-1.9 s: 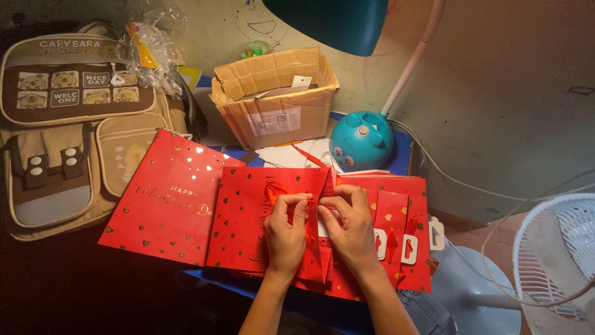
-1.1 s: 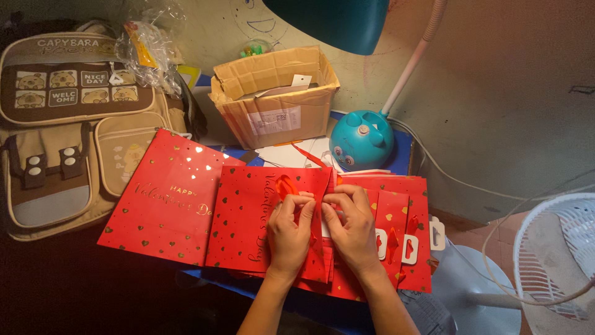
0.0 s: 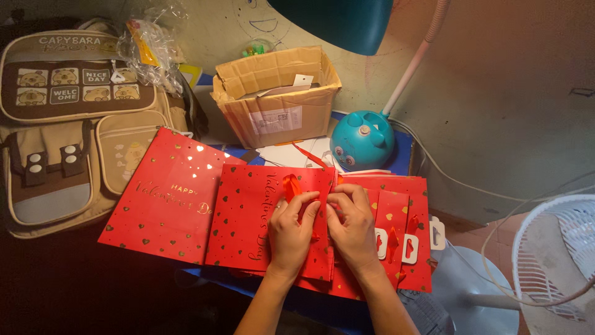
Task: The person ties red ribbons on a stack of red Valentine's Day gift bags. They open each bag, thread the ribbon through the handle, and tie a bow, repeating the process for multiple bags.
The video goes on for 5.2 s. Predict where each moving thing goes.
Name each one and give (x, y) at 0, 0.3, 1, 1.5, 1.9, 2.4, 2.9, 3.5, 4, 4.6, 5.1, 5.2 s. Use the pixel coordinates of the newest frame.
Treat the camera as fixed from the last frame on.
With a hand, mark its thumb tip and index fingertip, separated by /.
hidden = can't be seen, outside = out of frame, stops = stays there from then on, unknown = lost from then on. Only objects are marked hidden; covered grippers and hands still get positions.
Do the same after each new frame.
red Valentine's gift bag: (270, 221) (270, 221) (272, 201) (268, 203) stops
red ribbon handle: (292, 188) (279, 215) (255, 210) (253, 212) (254, 215) (261, 212) (355, 194) (361, 203) (367, 198) (365, 192) stops
left hand: (318, 203)/(314, 196) (292, 200)/(272, 183) (317, 209)/(310, 207) (319, 215)/(308, 212) stops
right hand: (326, 206)/(327, 199) (326, 206)/(327, 194) (328, 210)/(324, 197) (321, 217)/(320, 207) (321, 219)/(317, 211) (322, 215)/(321, 202) (322, 215)/(324, 201) (322, 215)/(324, 206) (321, 216)/(322, 201) (322, 216)/(323, 202) (321, 216)/(323, 199) (320, 216)/(322, 205)

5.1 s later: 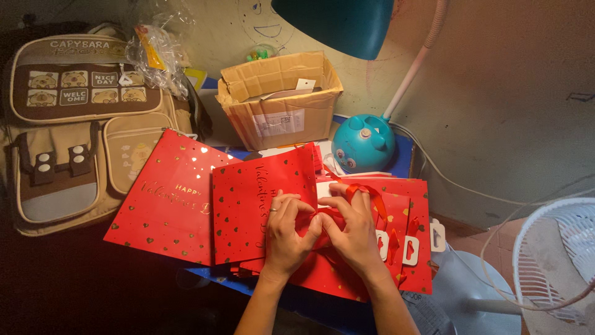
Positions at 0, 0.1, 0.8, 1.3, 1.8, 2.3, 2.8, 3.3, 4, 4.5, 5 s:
red Valentine's gift bag: (266, 206) (266, 206) (269, 205) (268, 205) (269, 204) (269, 204) (271, 204) (256, 193) (173, 186) stops
red ribbon handle: (365, 193) (365, 193) (367, 193) (367, 193) (366, 195) (365, 196) (357, 160) (353, 170) (337, 167) (343, 171) (350, 170)
left hand: (320, 217)/(310, 212) (320, 218)/(310, 213) (319, 213)/(312, 207) (315, 211)/(310, 209) (314, 214)/(314, 205) (317, 214)/(313, 211) (330, 224)/(311, 195) (277, 227)/(294, 189) (330, 222)/(314, 189) (333, 225)/(319, 193) (350, 232)/(325, 197)
right hand: (322, 217)/(324, 201) (321, 218)/(323, 206) (328, 209)/(331, 205) (324, 217)/(323, 203) (328, 215)/(327, 206) (330, 215)/(324, 203) (346, 199)/(363, 172) (330, 196)/(332, 172) (377, 182)/(360, 162) (356, 219)/(353, 207) (366, 182)/(374, 176)

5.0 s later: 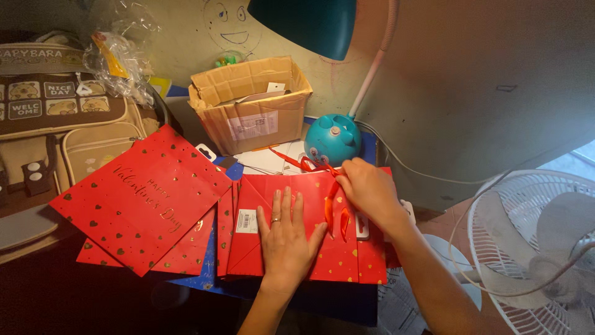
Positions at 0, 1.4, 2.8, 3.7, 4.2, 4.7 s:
red Valentine's gift bag: (293, 228) (279, 234) (274, 229) stops
red ribbon handle: (318, 167) (294, 156) stops
red ribbon handle: (330, 207) (330, 207) (326, 203) (313, 225) (310, 215) (307, 215)
left hand: (323, 225)/(297, 195) (321, 217)/(313, 221) (302, 210)/(300, 216) (317, 207)/(313, 202) stops
right hand: (334, 178)/(340, 172) (324, 202)/(327, 208) (343, 219)/(342, 201) (327, 212)/(330, 199) (326, 212)/(327, 205) (326, 216)/(327, 206)

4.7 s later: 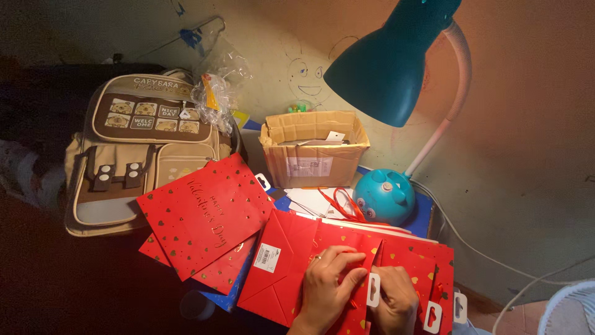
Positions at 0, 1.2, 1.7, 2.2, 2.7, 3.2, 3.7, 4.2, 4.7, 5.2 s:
red ribbon handle: (349, 279) (346, 300) (357, 288) (347, 286) (350, 282) (322, 275) (312, 244) (313, 243) (314, 242) (307, 241)
left hand: (361, 269)/(358, 258) (349, 293)/(348, 262) (347, 275)/(362, 265) (362, 274)/(355, 257) (361, 269)/(354, 261) (334, 255)/(327, 242) (370, 312)/(373, 290) (364, 317)/(343, 299) (354, 301)/(338, 302) (353, 300)/(339, 304)
right hand: (366, 278)/(370, 267) (369, 282)/(372, 281) (366, 284)/(369, 278) (368, 281)/(370, 270) (363, 278)/(369, 270) (363, 283)/(370, 271) (373, 287)/(376, 264) (354, 328)/(355, 296) (352, 310)/(355, 301) (379, 310)/(383, 290)

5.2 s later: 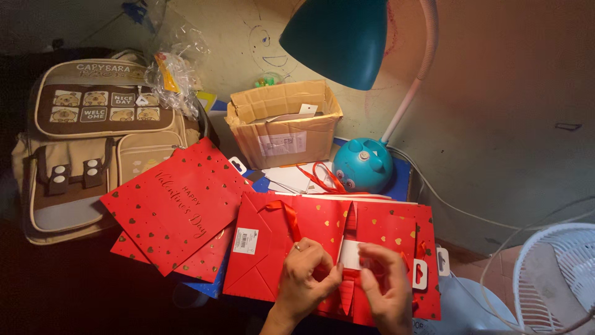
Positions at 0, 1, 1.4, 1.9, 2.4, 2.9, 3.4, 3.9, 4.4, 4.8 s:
red Valentine's gift bag: (288, 250) (290, 238) (290, 239) (291, 238) stops
red ribbon handle: (288, 216) (372, 247) (348, 257) (370, 247) (368, 245) (359, 245) (363, 235) hidden hidden hidden
left hand: (338, 266)/(325, 272) (339, 254)/(327, 260) (336, 253)/(324, 259) (340, 254)/(326, 261) (342, 253)/(329, 260) (345, 255)/(329, 260) (337, 263)/(333, 257) (343, 259)/(333, 254) (348, 268)/(339, 260) (341, 271)/(341, 254)
right hand: (364, 272)/(367, 253) (375, 250)/(385, 234) (343, 281)/(342, 250) (364, 270)/(377, 236) (369, 258)/(382, 239) (353, 261)/(360, 249) (348, 266)/(351, 249) (347, 266)/(352, 244) stops

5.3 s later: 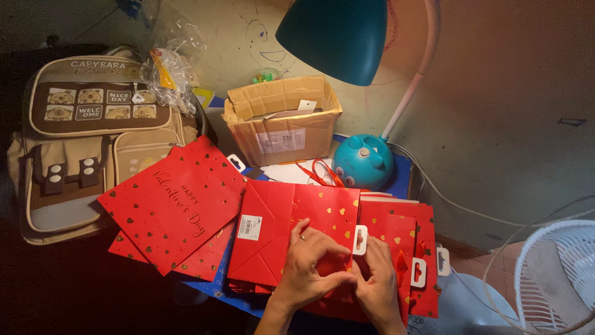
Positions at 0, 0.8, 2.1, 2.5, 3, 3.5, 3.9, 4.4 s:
red Valentine's gift bag: (294, 238) (294, 238) (294, 239) (288, 232) (312, 200) (300, 219) (296, 224) (293, 238)
red ribbon handle: hidden hidden (387, 236) (392, 208) (396, 214) (399, 219) (405, 230) (429, 249)
left hand: (353, 276)/(343, 258) (346, 263)/(338, 261) (355, 298)/(345, 246) (323, 284)/(321, 269) (333, 264)/(328, 260) (352, 235)/(333, 225) (341, 236)/(334, 237) (333, 254)/(325, 254)
right hand: (351, 261)/(357, 235) (350, 265)/(354, 238) (380, 245)/(394, 220) (355, 259)/(365, 218) (373, 251)/(371, 256) (363, 242)/(379, 215) (387, 241)/(396, 217) (375, 253)/(380, 234)

